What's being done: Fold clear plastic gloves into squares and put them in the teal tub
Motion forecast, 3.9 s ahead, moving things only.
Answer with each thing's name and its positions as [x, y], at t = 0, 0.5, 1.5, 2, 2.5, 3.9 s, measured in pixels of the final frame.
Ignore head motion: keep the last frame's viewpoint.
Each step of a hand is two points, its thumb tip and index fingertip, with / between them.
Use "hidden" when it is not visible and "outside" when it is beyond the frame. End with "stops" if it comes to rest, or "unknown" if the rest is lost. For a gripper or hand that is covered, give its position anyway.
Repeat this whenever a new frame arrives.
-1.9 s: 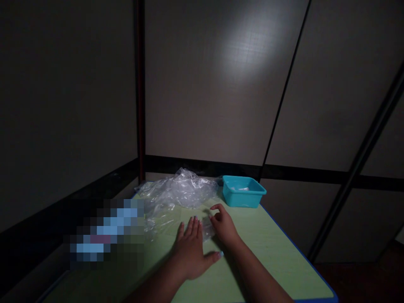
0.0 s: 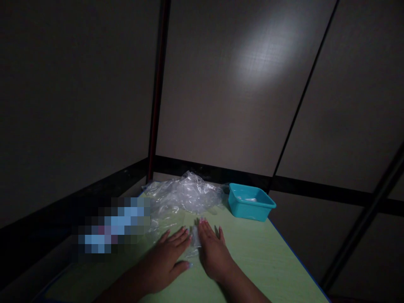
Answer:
clear plastic glove: [194, 240] [193, 241] [189, 245] [186, 245] [186, 249] [190, 245]
left hand: [187, 265]/[195, 239] [187, 269]/[198, 252] [184, 258]/[186, 262] [183, 256]/[181, 266] [182, 252]/[189, 252] [186, 258]/[192, 257]
right hand: [206, 250]/[199, 223] [207, 251]/[194, 222] [198, 250]/[186, 228] [191, 251]/[182, 231] [191, 251]/[181, 232] [192, 257]/[194, 230]

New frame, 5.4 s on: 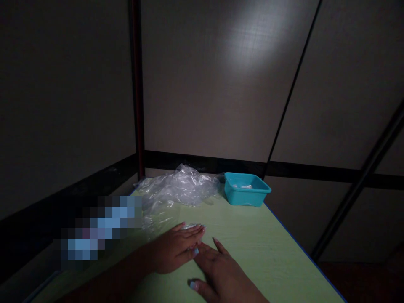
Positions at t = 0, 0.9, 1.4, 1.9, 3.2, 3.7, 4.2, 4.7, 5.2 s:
left hand: [197, 253]/[209, 232] [189, 252]/[199, 220] [189, 255]/[198, 216] [188, 252]/[197, 216] [188, 236]/[196, 224] [188, 232]/[188, 229] [191, 225]/[187, 226] [192, 233]/[196, 224] [194, 248]/[200, 221]
right hand: [194, 294]/[190, 249] [202, 276]/[192, 243] [192, 243]/[188, 215] [193, 267]/[184, 239] [201, 286]/[190, 233] [200, 289]/[187, 245] [200, 290]/[186, 246] [199, 292]/[186, 246] [200, 231]/[202, 207]

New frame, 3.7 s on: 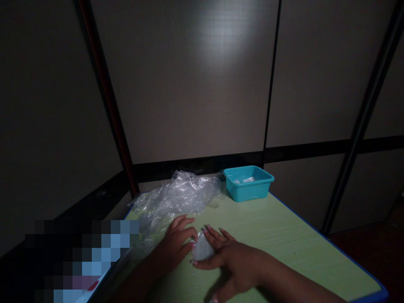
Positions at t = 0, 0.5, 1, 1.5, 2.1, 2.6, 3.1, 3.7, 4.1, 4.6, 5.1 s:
clear plastic glove: [203, 247] [202, 249] [203, 250] [204, 248] [203, 245] [205, 243] [209, 242] [207, 241] [207, 243] [202, 241] [199, 247]
left hand: [196, 246]/[196, 242] [198, 238]/[194, 240] [201, 246]/[204, 234] [207, 263]/[207, 229] [207, 263]/[203, 222] [200, 245]/[200, 222] [204, 254]/[206, 231] [205, 256]/[206, 231] [204, 257]/[205, 231] [195, 228]/[197, 213] [201, 234]/[201, 222]
right hand: outside/[197, 264] outside/[197, 265] outside/[197, 265] [209, 242]/[206, 213] [211, 246]/[205, 221] [213, 236]/[208, 221] [226, 208]/[220, 207] [220, 219]/[215, 218] [212, 230]/[207, 239] [212, 232]/[208, 243] [209, 242]/[209, 252]

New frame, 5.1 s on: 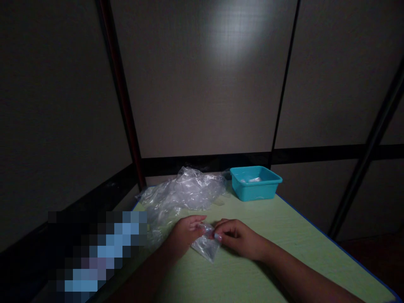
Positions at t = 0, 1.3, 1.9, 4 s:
clear plastic glove: [206, 242] [220, 212] [274, 173] hidden
left hand: [208, 229]/[207, 218] [205, 198]/[208, 197] [251, 189]/[245, 185] [230, 210]/[228, 202]
right hand: [217, 237]/[216, 247] [229, 206]/[233, 209] [279, 176]/[278, 176] unknown

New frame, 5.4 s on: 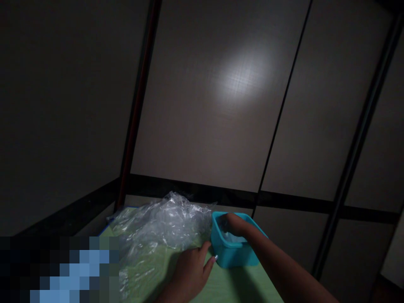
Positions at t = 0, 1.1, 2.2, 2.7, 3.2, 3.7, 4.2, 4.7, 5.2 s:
clear plastic glove: hidden hidden hidden hidden hidden hidden [145, 243] [164, 258] [184, 283]
left hand: [213, 258]/[212, 248] [213, 259]/[211, 248] [214, 261]/[211, 249] [213, 261]/[212, 250] [214, 260]/[212, 248] [218, 266]/[215, 261] [168, 255]/[159, 244] [169, 241]/[168, 248] [177, 231]/[180, 241]

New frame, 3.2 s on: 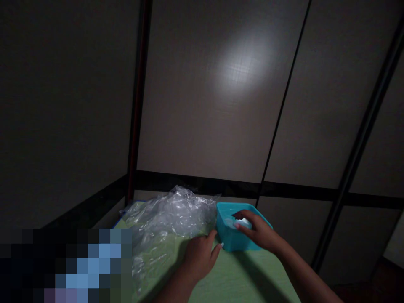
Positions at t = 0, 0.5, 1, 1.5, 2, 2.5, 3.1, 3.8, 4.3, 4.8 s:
clear plastic glove: hidden hidden [155, 232] [174, 244] [194, 264] [205, 256] [199, 249] [190, 260] [198, 263] [196, 246]
left hand: [220, 245]/[217, 235] [224, 250]/[221, 245] [177, 241]/[168, 232] [177, 229]/[177, 235] [184, 221]/[187, 229] [194, 237]/[195, 239] [194, 235]/[199, 232] [191, 233]/[196, 233] [191, 239]/[196, 242] [186, 229]/[188, 232]
right hand: [236, 224]/[233, 217] [240, 224]/[239, 219] [200, 242]/[197, 225] [206, 244]/[205, 233] [217, 232]/[208, 238] [214, 230]/[215, 236] [211, 240]/[213, 241] [214, 233]/[213, 235] [215, 238]/[214, 226] [222, 227]/[220, 219]

